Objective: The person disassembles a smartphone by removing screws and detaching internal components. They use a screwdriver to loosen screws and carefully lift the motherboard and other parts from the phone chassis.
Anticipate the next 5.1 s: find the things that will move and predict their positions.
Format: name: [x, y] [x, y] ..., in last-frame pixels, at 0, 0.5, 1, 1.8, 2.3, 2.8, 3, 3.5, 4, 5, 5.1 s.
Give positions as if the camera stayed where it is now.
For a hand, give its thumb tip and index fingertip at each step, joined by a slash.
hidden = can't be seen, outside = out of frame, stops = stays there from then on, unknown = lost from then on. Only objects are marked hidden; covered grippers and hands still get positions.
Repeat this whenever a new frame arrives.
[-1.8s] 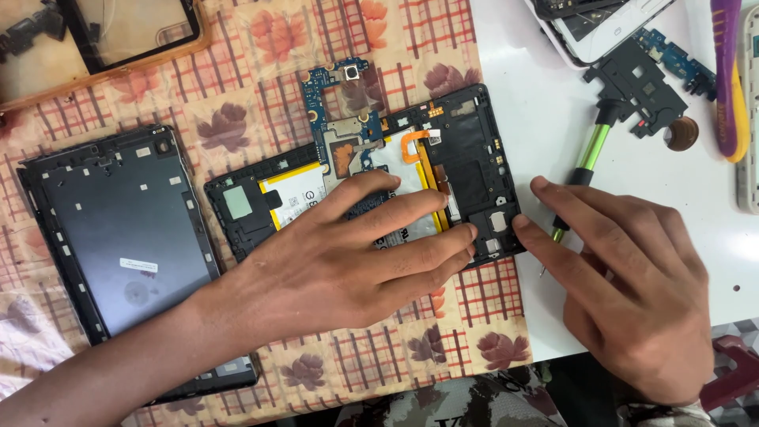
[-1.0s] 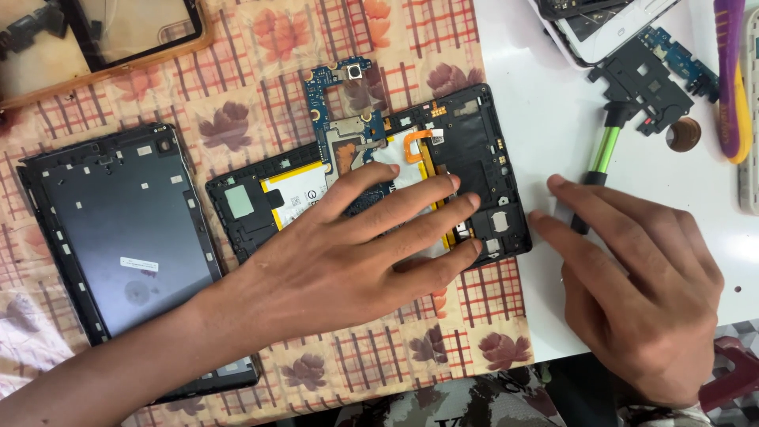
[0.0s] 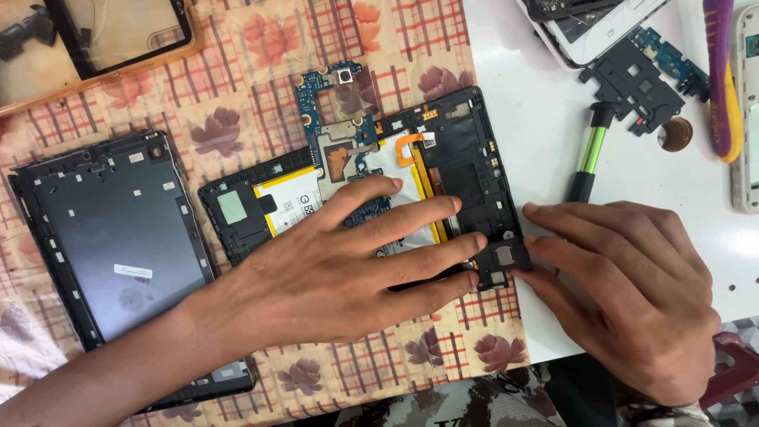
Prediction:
small black speaker module with silver metal side: [502, 255] [490, 271] [471, 235] [469, 187] [466, 172] [495, 194] [491, 190] [528, 224] [510, 161] [502, 175] [503, 177]
left hand: [421, 302]/[462, 295] [412, 339]/[438, 304] [411, 309]/[436, 262] [406, 280]/[428, 212] [391, 284]/[424, 205] [427, 278]/[463, 219] [421, 273]/[460, 212] [444, 214]/[484, 164] [413, 200]/[439, 169] [409, 229]/[479, 188] [414, 230]/[475, 197]
right hand: [519, 287]/[540, 245] [520, 294]/[539, 270] [506, 265]/[513, 240] [520, 227]/[504, 182] [527, 211]/[498, 154] [525, 203]/[529, 156] [509, 220]/[512, 155] [561, 240]/[575, 193] [556, 155]/[531, 146] [529, 194]/[506, 183] [530, 194]/[509, 180]

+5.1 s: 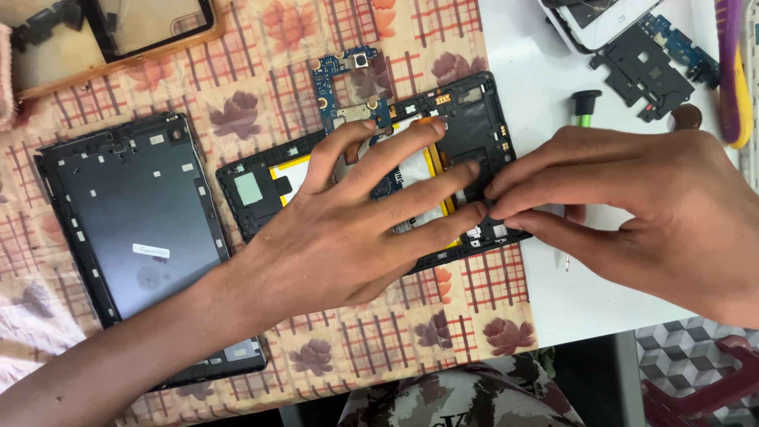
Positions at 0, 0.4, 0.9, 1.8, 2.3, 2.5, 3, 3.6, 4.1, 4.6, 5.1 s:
small black speaker module with silver metal side: [497, 206] [501, 210] [501, 214] [503, 214] [496, 215] [496, 213] [498, 215] [498, 214] [505, 217] [509, 205] [489, 183]
left hand: [408, 253]/[469, 225] [427, 256]/[470, 230] [422, 260]/[462, 236] [416, 262]/[466, 234] [424, 241]/[451, 223] [409, 243]/[471, 239] [401, 248]/[466, 248] [406, 253]/[456, 239] [422, 237]/[461, 212] [418, 225]/[466, 194] [428, 230]/[455, 173]
right hand: [524, 225]/[504, 210] [529, 207]/[516, 187] [540, 212]/[529, 201] [541, 197]/[520, 181] [525, 233]/[510, 200] [515, 231]/[502, 198] [538, 219]/[517, 202] [538, 214]/[517, 197] [521, 241]/[527, 199] [571, 210]/[553, 202] [556, 200]/[515, 177]

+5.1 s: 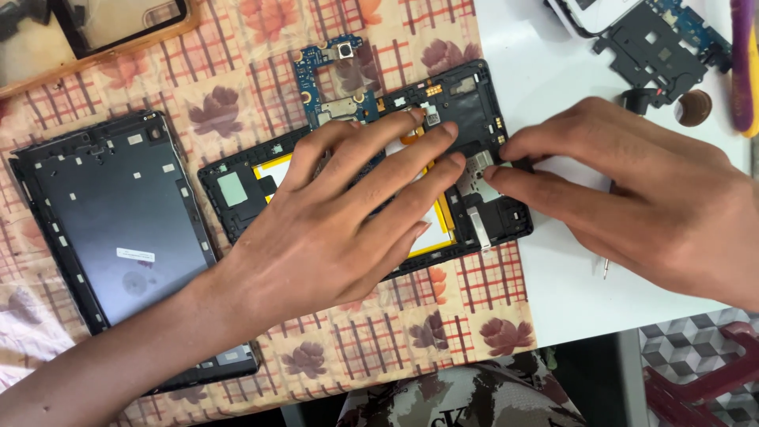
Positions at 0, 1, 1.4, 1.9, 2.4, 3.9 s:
small black speaker module with silver metal side: [484, 176] [477, 164] [479, 170] [481, 170] [479, 166] [455, 106]
left hand: [422, 226]/[448, 167] [416, 217]/[440, 173] [428, 243]/[462, 201] [422, 245]/[460, 205] [426, 237]/[451, 196] [414, 210]/[417, 121]
right hand: [554, 192]/[511, 169] [508, 205]/[506, 171] [533, 170]/[517, 155] [534, 181]/[505, 169] [542, 167]/[514, 161] [512, 124]/[505, 105]

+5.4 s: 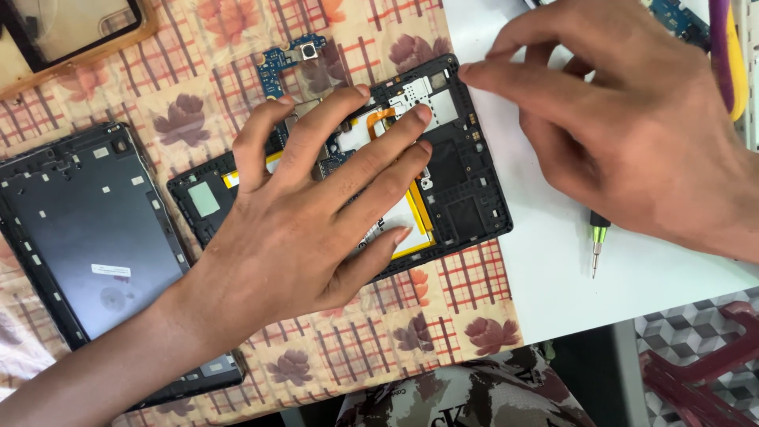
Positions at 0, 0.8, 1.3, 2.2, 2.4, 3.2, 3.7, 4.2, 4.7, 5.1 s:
left hand: [399, 235]/[418, 154] [403, 232]/[400, 124] [405, 233]/[405, 146] [412, 231]/[414, 138] [405, 236]/[412, 142] [395, 224]/[409, 174] [396, 223]/[413, 178] [392, 220]/[422, 175] [387, 215]/[409, 169] [396, 225]/[411, 171]
right hand: [533, 95]/[490, 74] [470, 145]/[463, 76] [476, 153]/[475, 89] [474, 140]/[463, 81] [503, 145]/[449, 117] [492, 182]/[447, 189] [490, 191]/[443, 191] [479, 180]/[445, 156] [646, 86]/[622, 60] [646, 21]/[646, 1]

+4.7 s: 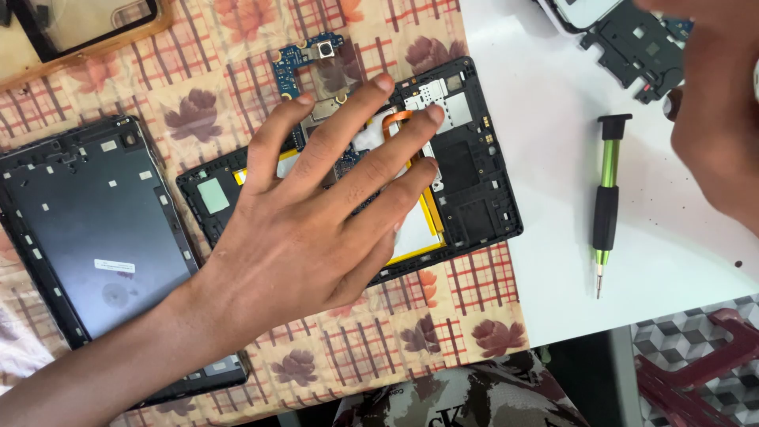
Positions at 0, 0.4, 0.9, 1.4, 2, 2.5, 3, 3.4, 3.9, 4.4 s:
blue motherboard with camera: [326, 111] [326, 111] [326, 111] [326, 111] [335, 131] [319, 158] [420, 212] [486, 114] [472, 131] [458, 147]
left hand: [396, 216]/[420, 171] [404, 226]/[422, 173] [393, 223]/[419, 178] [394, 215]/[420, 172] [329, 144]/[364, 94] [298, 108]/[288, 27] [370, 173]/[379, 112] [384, 170]/[420, 121] [373, 241]/[419, 177] [390, 208]/[407, 181]
right hand: [652, 96]/[630, 70] [651, 33]/[651, 14] outside [567, 97]/[545, 62] [521, 165]/[497, 140] [523, 170]/[497, 148] [489, 224]/[466, 173] [541, 115]/[525, 48] [537, 134]/[510, 75] [522, 162]/[491, 102]

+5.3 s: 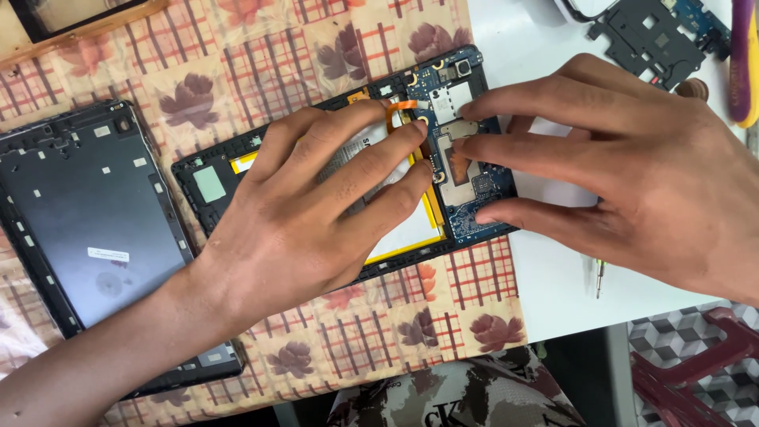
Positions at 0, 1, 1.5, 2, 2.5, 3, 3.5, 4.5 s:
left hand: [390, 201]/[420, 169] [387, 210]/[413, 166] [386, 217]/[416, 166] [393, 211]/[414, 163] [383, 215]/[417, 169] [393, 195]/[428, 158] [396, 203]/[409, 159] [384, 207]/[415, 159]
right hand: [497, 224]/[470, 155] [496, 229]/[473, 162] [486, 231]/[460, 172] [516, 216]/[466, 169] [552, 198]/[476, 172] [545, 203]/[470, 175] [503, 196]/[482, 168] [503, 202]/[463, 172]

